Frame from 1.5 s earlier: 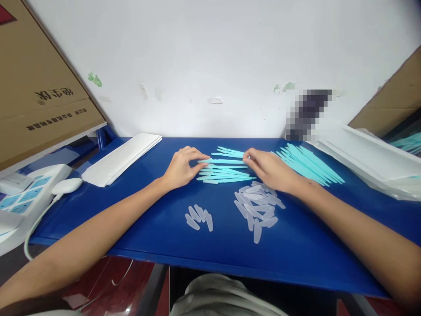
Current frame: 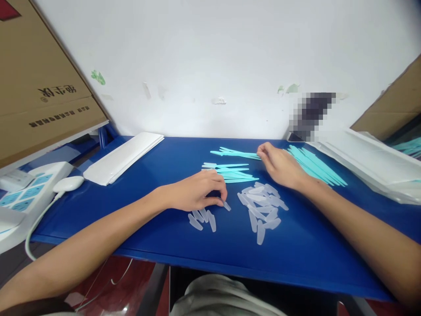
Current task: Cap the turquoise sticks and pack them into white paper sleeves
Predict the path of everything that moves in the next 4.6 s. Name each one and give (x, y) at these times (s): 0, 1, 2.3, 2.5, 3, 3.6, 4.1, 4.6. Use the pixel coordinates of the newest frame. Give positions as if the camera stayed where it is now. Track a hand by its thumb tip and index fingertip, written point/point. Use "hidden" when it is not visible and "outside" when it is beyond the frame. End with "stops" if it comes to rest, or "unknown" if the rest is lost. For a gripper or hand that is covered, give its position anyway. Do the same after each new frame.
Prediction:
turquoise stick: (236, 154) (229, 157) (225, 162) (225, 162) (225, 162) (225, 162) (225, 162) hidden
turquoise stick: (238, 153) (238, 153) (238, 153) (239, 154) (239, 154) (231, 152) (231, 154) (228, 161)
translucent plastic cap: (226, 205) (209, 158) (207, 163) (207, 163) (207, 163) (207, 163) (207, 163) hidden
translucent plastic cap: hidden (242, 199) (234, 203) (230, 195) (207, 157) (205, 154) (201, 154) (208, 159)
left hand: (226, 206)/(224, 206) (207, 160)/(209, 159) (230, 203)/(231, 202) (226, 196)/(225, 195) (205, 159)/(206, 159) (204, 156)/(206, 155) (205, 157)/(202, 152) (208, 160)/(207, 158)
right hand: (260, 153)/(260, 156) (254, 155)/(253, 157) (258, 158)/(259, 158) (259, 159)/(258, 162) (257, 158)/(257, 159) (255, 155)/(254, 157) (254, 157)/(254, 160) (248, 159)/(249, 166)

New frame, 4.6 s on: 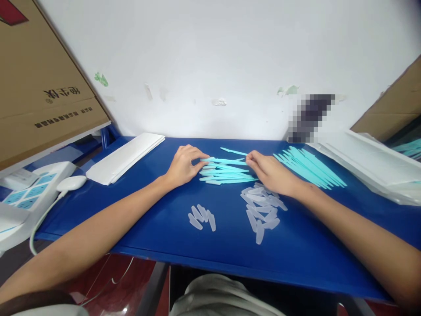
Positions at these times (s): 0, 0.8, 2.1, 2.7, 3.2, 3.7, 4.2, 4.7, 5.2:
turquoise stick: (236, 153) (243, 152) (233, 153) (230, 158) (227, 161) hidden hidden hidden hidden
translucent plastic cap: hidden (250, 201) (205, 148) (212, 158) (209, 162) hidden hidden hidden hidden
bunch of capped turquoise sticks: (226, 174) (226, 174) (226, 174) (226, 174) (226, 174) (216, 168) (229, 151) (257, 129) (274, 128)
white paper sleeve: (127, 157) (127, 157) (127, 157) (127, 157) (127, 157) (135, 152) (135, 126) (155, 102) (162, 128)
left hand: (208, 160)/(208, 158) (240, 209)/(253, 202) (205, 151)/(204, 148) (211, 157)/(210, 156) (205, 155)/(207, 153) (150, 154)/(135, 141) (153, 132)/(133, 113) (169, 126)/(148, 96) (173, 127)/(173, 121)
right hand: (248, 160)/(249, 166) (262, 158)/(261, 161) (258, 151)/(260, 160) (253, 153)/(257, 162) (250, 155)/(259, 158) (227, 179)/(227, 170) (234, 156)/(234, 153) (241, 132)/(253, 140) (253, 132)/(260, 143)

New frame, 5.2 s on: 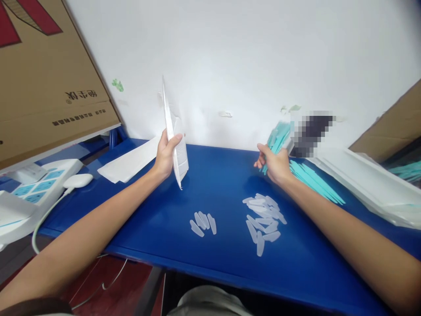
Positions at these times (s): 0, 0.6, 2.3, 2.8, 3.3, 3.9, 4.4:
white paper sleeve: (175, 136) (173, 140) (235, 130) (314, 151) (372, 167) (364, 177) (364, 177)
bunch of uncapped turquoise sticks: (310, 183) (310, 183) (310, 183) (310, 183) (310, 183) (306, 176) (299, 176)
left hand: (183, 135)/(182, 129) (177, 130)/(179, 136) (197, 143)/(224, 169) (206, 153)/(222, 170) (210, 158)/(222, 169) (216, 165)/(226, 174) (217, 166)/(225, 176)
right hand: (257, 145)/(263, 155) (254, 150)/(259, 158) (245, 109)/(239, 113) unknown

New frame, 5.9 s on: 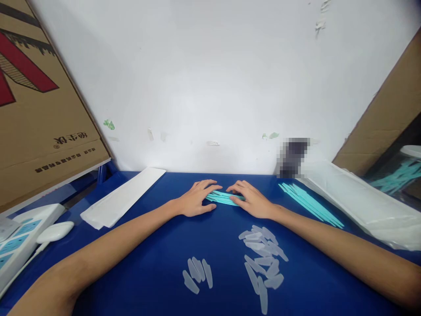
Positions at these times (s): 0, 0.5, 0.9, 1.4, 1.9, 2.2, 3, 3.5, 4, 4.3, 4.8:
left hand: (216, 207)/(222, 188) (214, 208)/(222, 200) (214, 206)/(221, 203) (212, 204)/(218, 201) (210, 197)/(217, 195) (212, 199)/(219, 195) (211, 195)/(215, 198) (213, 196)/(217, 192) (214, 196)/(216, 196) (214, 197)/(216, 195) (217, 199)/(220, 186)
right hand: (230, 197)/(226, 193) (232, 200)/(226, 194) (233, 196)/(227, 193) (233, 200)/(225, 200) (232, 202)/(224, 199) (232, 202)/(224, 198) (233, 199)/(226, 197) (233, 200)/(226, 197) (233, 197)/(228, 196) (231, 200)/(224, 195) (257, 186)/(263, 186)

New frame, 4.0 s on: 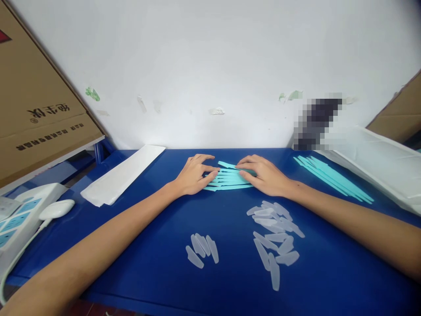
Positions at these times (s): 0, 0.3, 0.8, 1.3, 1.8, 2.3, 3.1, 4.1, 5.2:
turquoise stick: hidden hidden hidden (317, 171) (275, 171) (234, 164) stops
translucent plastic cap: hidden hidden hidden hidden hidden hidden hidden (205, 178) (211, 186)
left hand: (217, 172)/(220, 171) (217, 172)/(220, 170) (221, 174)/(224, 161) (220, 173)/(223, 164) (219, 171)/(223, 163) (203, 155)/(210, 153) (221, 240)/(204, 224) (202, 179)/(208, 179) (209, 189)/(208, 189)
right hand: (240, 172)/(233, 172) (238, 175)/(229, 171) (268, 160)/(275, 159) (303, 164)/(307, 161) (263, 166)/(267, 167) (235, 151)/(237, 155) (250, 179)/(250, 181) (248, 190)/(253, 193) (260, 192)/(268, 197)

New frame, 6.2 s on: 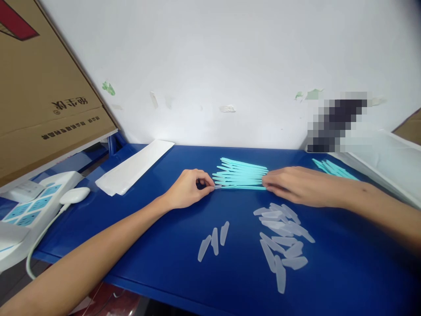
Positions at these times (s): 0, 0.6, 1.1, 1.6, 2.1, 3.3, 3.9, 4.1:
turquoise stick: (241, 188) (247, 194) (246, 198) stops
translucent plastic cap: (217, 187) (225, 194) (221, 201) stops
turquoise stick: (238, 183) (238, 183) (241, 185) (242, 183) (242, 180) (239, 168) stops
translucent plastic cap: (224, 233) (224, 233) (224, 233) (224, 225) (223, 212) (209, 167) stops
left hand: (214, 188)/(214, 189) (222, 194)/(222, 192) (233, 243)/(232, 227) (233, 236)/(229, 225) (228, 217)/(226, 217) (210, 163)/(208, 169) stops
right hand: (268, 190)/(276, 194) (263, 184)/(264, 188) (265, 186)/(271, 189) (272, 191)/(280, 193) (275, 191)/(284, 193) (267, 179)/(277, 182) (268, 175)/(278, 179) (268, 175)/(279, 180)

